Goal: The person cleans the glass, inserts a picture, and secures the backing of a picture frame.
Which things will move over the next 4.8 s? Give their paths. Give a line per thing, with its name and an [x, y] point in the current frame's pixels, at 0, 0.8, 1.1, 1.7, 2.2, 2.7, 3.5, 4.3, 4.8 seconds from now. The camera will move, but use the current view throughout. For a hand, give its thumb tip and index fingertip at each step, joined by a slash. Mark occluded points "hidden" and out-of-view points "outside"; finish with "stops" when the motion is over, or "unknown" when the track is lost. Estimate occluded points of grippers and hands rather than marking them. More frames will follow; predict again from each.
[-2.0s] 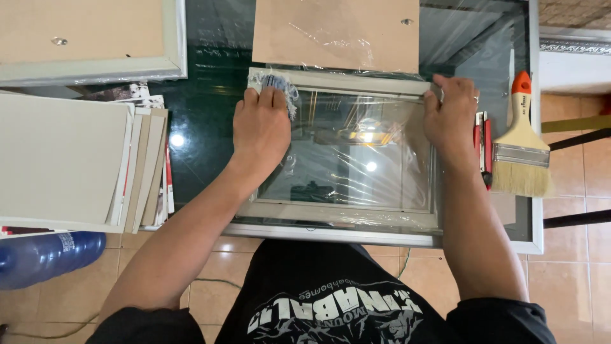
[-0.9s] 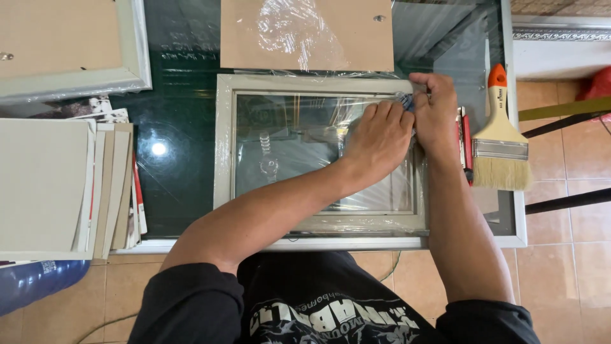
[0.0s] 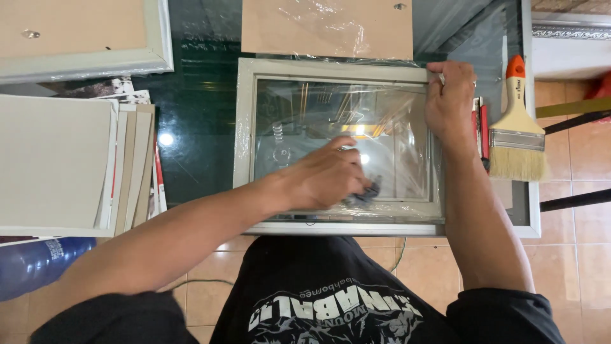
blue-gray cleaning cloth: [364, 193] [416, 152] [318, 126] [416, 120] [294, 85] [426, 85] [386, 95] [287, 96] [401, 92]
left hand: [346, 190]/[355, 197] [404, 169]/[401, 167] [312, 152]/[317, 142] [407, 139]/[405, 137] [292, 102]/[287, 100] [417, 110]/[414, 105] [380, 103]/[382, 108] [243, 63]/[239, 60] [246, 64]/[236, 63]
right hand: [434, 79]/[432, 69] [437, 80]/[432, 71] [437, 79]/[432, 73] [433, 81]/[429, 70] [433, 79]/[425, 69] [437, 86]/[422, 69] [385, 125]/[404, 88] [276, 130]/[287, 109] [389, 112]/[396, 95]

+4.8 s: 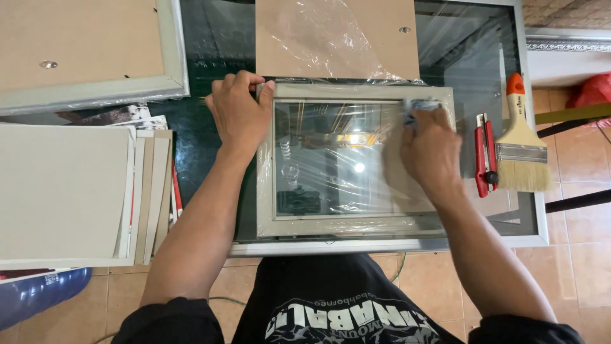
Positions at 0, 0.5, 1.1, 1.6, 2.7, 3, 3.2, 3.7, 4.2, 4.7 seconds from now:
blue-gray cleaning cloth: [420, 109] [288, 119] [327, 150] [431, 117] [371, 158] [294, 160] [397, 177] [292, 179] [294, 154] [296, 101]
right hand: [409, 128]/[415, 112] [295, 144]/[279, 130] [326, 178]/[316, 158] [417, 133]/[417, 125] [370, 182]/[364, 164] [311, 195]/[290, 170] [410, 196]/[385, 193] [317, 207]/[289, 199] [311, 189]/[283, 170] [309, 133]/[292, 107]

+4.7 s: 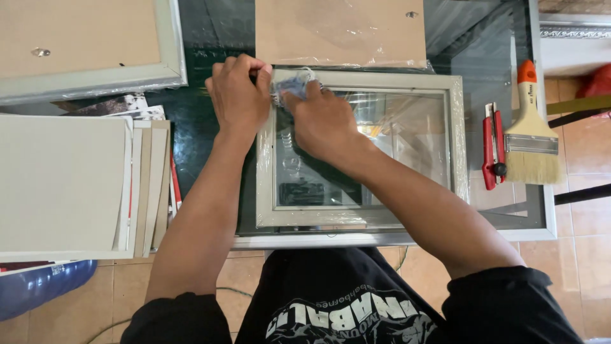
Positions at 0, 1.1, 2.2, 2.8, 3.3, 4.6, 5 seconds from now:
blue-gray cleaning cloth: [292, 89] [321, 176] [428, 143] [359, 97] [412, 98] [369, 177] [352, 137]
left hand: [268, 68]/[262, 69] [266, 66]/[257, 68] [291, 96]/[280, 101] [254, 177]/[222, 138] [263, 167]/[255, 131] stops
right hand: [305, 122]/[289, 95] [340, 200]/[309, 192] [429, 167]/[420, 149] [360, 120]/[349, 102] [406, 121]/[406, 111] [388, 195]/[358, 199] [354, 164]/[350, 137]

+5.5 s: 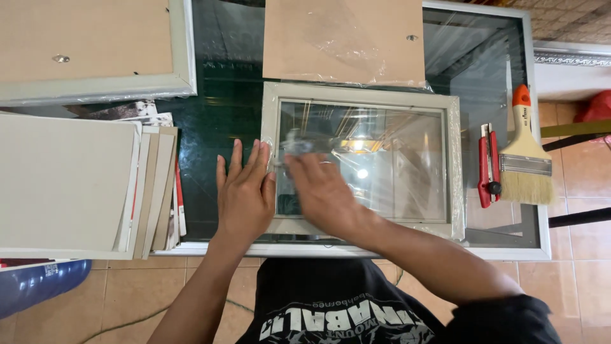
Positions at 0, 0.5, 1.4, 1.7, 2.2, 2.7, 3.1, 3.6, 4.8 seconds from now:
blue-gray cleaning cloth: [300, 147] [423, 145] [422, 140] [336, 145] [426, 133] [292, 116] [423, 153] [384, 162] [321, 146]
right hand: [306, 188]/[291, 156] [401, 166]/[428, 135] [400, 161]/[430, 126] [307, 195]/[326, 142] [396, 159]/[433, 122] [272, 167]/[286, 110] [392, 178]/[432, 138] [350, 202]/[381, 155] [300, 183]/[315, 136]

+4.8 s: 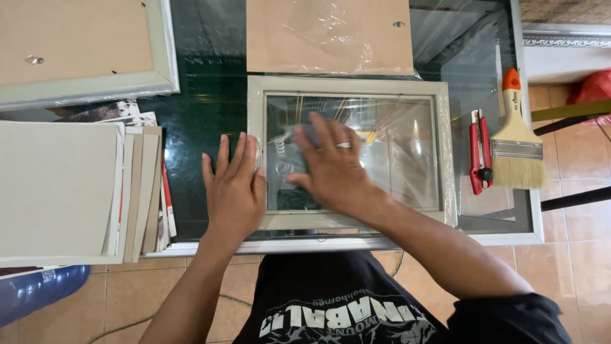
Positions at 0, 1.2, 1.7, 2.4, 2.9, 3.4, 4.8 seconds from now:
blue-gray cleaning cloth: [307, 138] [393, 151] [376, 193] [328, 178] [301, 142] [337, 118] [401, 122]
right hand: [289, 177]/[301, 128] [369, 179]/[391, 140] [378, 217]/[370, 208] [313, 232]/[305, 182] [285, 197]/[288, 146] [299, 161]/[326, 112] [353, 138]/[393, 106]

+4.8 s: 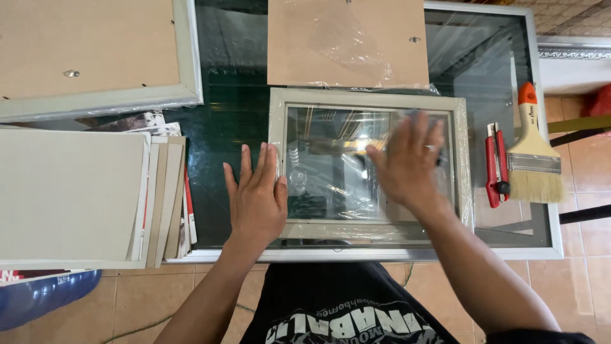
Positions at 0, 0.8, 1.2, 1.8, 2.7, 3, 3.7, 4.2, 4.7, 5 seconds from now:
blue-gray cleaning cloth: [416, 136] [311, 138] [398, 142] [356, 157] [311, 114] [311, 190] [422, 113] [423, 207] [484, 55] [488, 51]
right hand: [368, 150]/[408, 119] [275, 179]/[302, 130] [350, 155]/[390, 123] [319, 198]/[347, 152] [287, 160]/[293, 116] [304, 253]/[293, 200] [389, 149]/[405, 117] [417, 246]/[426, 202] [507, 76]/[512, 76] [510, 152]/[540, 153]

